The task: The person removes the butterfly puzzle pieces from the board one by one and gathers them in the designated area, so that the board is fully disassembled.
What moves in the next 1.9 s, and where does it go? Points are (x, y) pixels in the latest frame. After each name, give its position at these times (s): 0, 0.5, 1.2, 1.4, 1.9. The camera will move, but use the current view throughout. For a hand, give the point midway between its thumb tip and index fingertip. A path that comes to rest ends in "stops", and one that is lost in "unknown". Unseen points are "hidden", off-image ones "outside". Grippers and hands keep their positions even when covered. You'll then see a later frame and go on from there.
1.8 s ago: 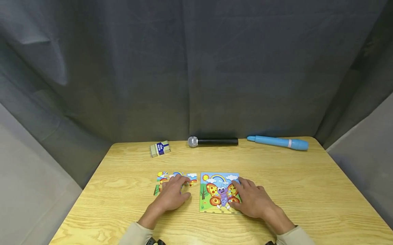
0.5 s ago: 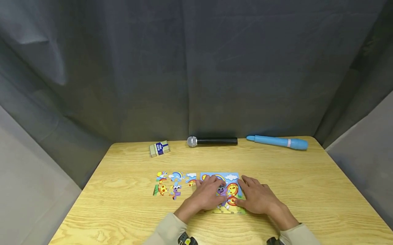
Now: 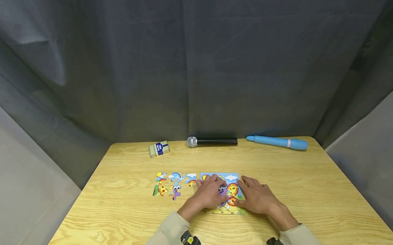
puzzle piece with yellow spotted wing: (233, 190) (233, 189) (232, 188) (228, 189) (214, 189)
left hand: (233, 189) (233, 190) (231, 189) (229, 188) (218, 188)

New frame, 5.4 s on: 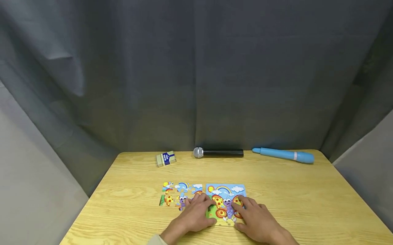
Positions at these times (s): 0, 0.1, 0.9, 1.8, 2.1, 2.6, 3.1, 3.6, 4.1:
green corner puzzle piece: (213, 214) (213, 214) (212, 213) (207, 210) (194, 210) (176, 211) (165, 215) stops
left hand: (222, 210) (222, 210) (221, 211) (213, 206) (201, 207) (185, 208) (173, 212) (170, 211) (179, 205)
right hand: (236, 213) (237, 217) (236, 221) stops

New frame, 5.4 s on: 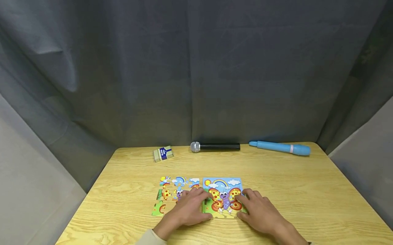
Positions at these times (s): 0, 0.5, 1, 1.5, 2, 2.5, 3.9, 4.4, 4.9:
puzzle piece with purple butterfly body: (223, 208) (223, 208) (224, 208) (224, 207) (217, 204) (201, 205) (176, 208) stops
left hand: (219, 205) (226, 205) (225, 207) (225, 206) (217, 204) (202, 203) (178, 208) (194, 201) (212, 203)

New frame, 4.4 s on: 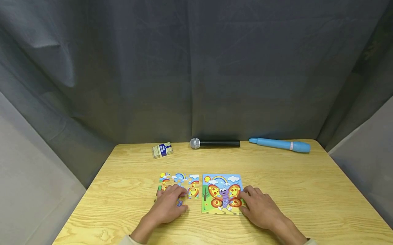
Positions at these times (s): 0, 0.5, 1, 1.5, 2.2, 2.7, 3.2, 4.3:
corner puzzle piece with orange wing: (236, 206) (236, 206) (236, 206) (236, 206) (236, 203) (231, 203) (212, 202) (191, 207)
left hand: (194, 198) (211, 199) (224, 201) (235, 202) (237, 203) (232, 201) (214, 201) (192, 206)

